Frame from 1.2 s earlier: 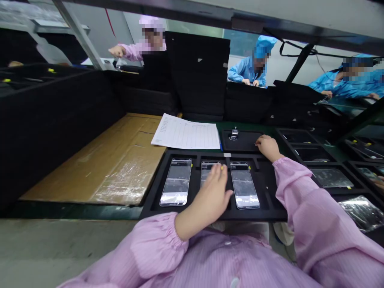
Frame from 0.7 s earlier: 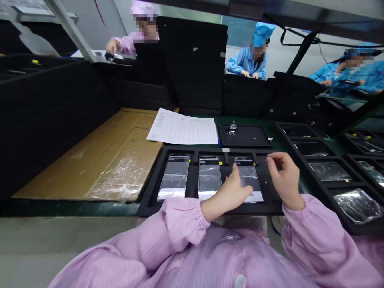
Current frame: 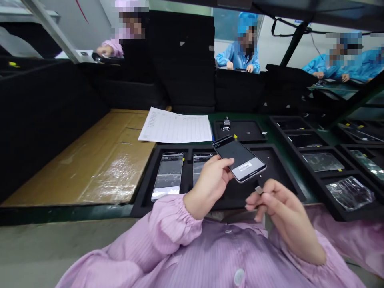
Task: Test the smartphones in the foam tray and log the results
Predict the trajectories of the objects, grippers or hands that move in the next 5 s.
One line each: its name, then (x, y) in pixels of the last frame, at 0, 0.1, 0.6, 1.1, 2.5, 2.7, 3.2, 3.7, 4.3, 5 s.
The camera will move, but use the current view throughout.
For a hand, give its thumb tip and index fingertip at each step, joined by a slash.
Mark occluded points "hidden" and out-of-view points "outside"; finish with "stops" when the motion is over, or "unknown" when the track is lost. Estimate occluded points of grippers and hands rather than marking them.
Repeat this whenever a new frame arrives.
smartphone with yellow tab: (239, 158) (237, 160) (230, 160) (228, 160) (236, 162) (238, 166) (242, 172) stops
small metal USB dongle: (259, 190) (254, 188) (248, 192) (244, 188) hidden hidden hidden hidden hidden hidden
left hand: (238, 161)/(233, 158) (235, 160)/(232, 156) (227, 162)/(223, 156) (227, 162)/(221, 156) (233, 166)/(229, 160) (233, 166)/(232, 163) (246, 174)/(239, 162) (160, 175)/(147, 154) (139, 176)/(144, 164) (153, 176)/(156, 161)
right hand: (266, 194)/(269, 202) (258, 194)/(261, 203) (250, 192)/(256, 192) (246, 190)/(257, 186) (241, 190)/(242, 188) (241, 190)/(242, 188) (265, 179)/(266, 173) (292, 170)/(299, 171) unknown

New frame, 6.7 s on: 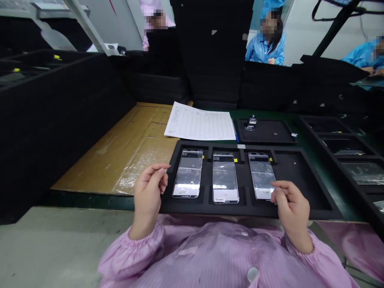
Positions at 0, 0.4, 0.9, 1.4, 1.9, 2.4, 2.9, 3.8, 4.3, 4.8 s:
left hand: (165, 170)/(168, 168) (154, 168)/(159, 170) (161, 177)/(160, 169) (183, 175)/(189, 164) (183, 175)/(188, 163) (209, 196)/(220, 185) (184, 212)/(195, 198) (200, 184)/(210, 174) (200, 182)/(208, 175) (215, 193)/(224, 181)
right hand: (276, 189)/(271, 186) (277, 188)/(272, 185) (280, 186)/(274, 182) (277, 187)/(272, 182) (267, 187)/(262, 184) (264, 187)/(260, 180) (269, 189)/(265, 181) (269, 188)/(265, 182) (269, 187)/(265, 184) (266, 185)/(263, 182)

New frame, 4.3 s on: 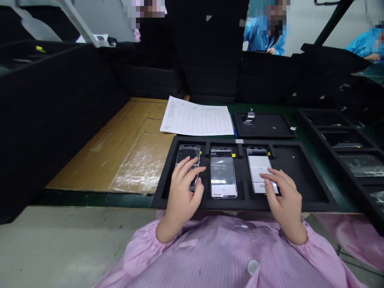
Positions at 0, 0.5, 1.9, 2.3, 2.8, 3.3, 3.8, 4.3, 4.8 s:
left hand: (197, 178)/(205, 170) (212, 188)/(222, 176) (166, 173)/(173, 156) (171, 174)/(174, 157) (171, 174)/(176, 158) (183, 147)/(187, 148) (188, 142)/(187, 151) (170, 131)/(187, 144) (188, 183)/(198, 154)
right hand: (267, 182)/(263, 178) (264, 180)/(260, 176) (283, 192)/(273, 180) (269, 183)/(266, 173) (268, 183)/(265, 174) (268, 183)/(266, 174) (267, 183)/(265, 175) (268, 182)/(266, 176) (266, 182)/(262, 177)

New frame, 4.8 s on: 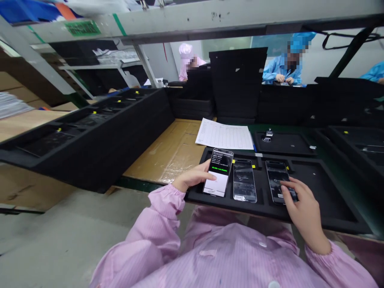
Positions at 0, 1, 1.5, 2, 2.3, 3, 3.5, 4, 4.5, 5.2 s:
smartphone with yellow tab: (280, 182) (280, 182) (280, 182) (280, 182) (280, 182) (280, 182) (280, 182) (280, 182) (285, 178) (291, 151)
smartphone with yellow tab: (244, 180) (244, 180) (244, 180) (244, 180) (245, 177) (253, 157) (243, 152) (249, 176) stops
small metal USB dongle: hidden hidden (247, 193) (275, 183) (302, 187) hidden hidden hidden hidden hidden
small metal USB dongle: hidden hidden hidden hidden hidden (265, 189) (286, 193) (309, 182) (324, 198) hidden
left hand: (217, 179)/(224, 159) (230, 178)/(207, 164) (227, 172)/(214, 163) (218, 171)/(215, 156) (243, 187)/(238, 162) (258, 167)/(244, 153) (250, 162)/(237, 147) (273, 188)/(270, 165) (291, 182)/(286, 169) (297, 161)/(285, 147)
right hand: (283, 188)/(281, 185) (241, 198)/(242, 207) (245, 196)/(253, 208) (277, 186)/(275, 192) (304, 189)/(300, 195) (269, 194)/(269, 198) (288, 193)/(288, 209) (312, 183)/(310, 197) (330, 195)/(333, 215) (316, 204)/(317, 214)

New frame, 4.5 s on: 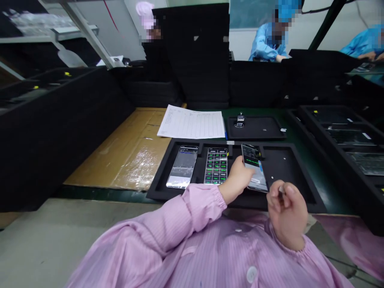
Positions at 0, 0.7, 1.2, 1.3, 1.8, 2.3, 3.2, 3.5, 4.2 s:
smartphone with yellow tab: (254, 167) (253, 140) (249, 167) (249, 172) stops
small metal USB dongle: hidden (270, 193) (280, 130) hidden hidden hidden hidden hidden hidden
left hand: (257, 172)/(254, 159) (255, 153)/(244, 137) unknown
right hand: (286, 187)/(288, 206) (273, 197)/(274, 206) (282, 128)/(291, 137) (268, 116)/(274, 124) (256, 123)/(259, 116) (259, 176)/(261, 159) (255, 178)/(258, 172) stops

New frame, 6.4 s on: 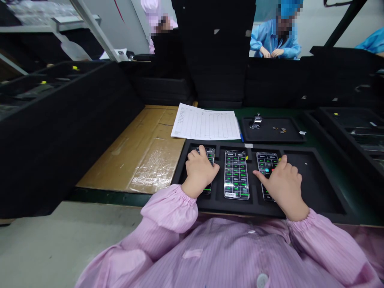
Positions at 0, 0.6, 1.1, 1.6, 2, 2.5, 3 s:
left hand: (212, 163)/(200, 149) (230, 183)/(230, 167) (232, 184)/(232, 169) (199, 172)/(202, 163) (205, 177)/(210, 164) (204, 185)/(212, 173) (195, 178)/(202, 165)
right hand: (256, 169)/(287, 156) (251, 183)/(250, 172) (247, 185)/(247, 172) (281, 180)/(274, 171) (249, 184)/(240, 172) (266, 187)/(257, 175) (290, 187)/(279, 175)

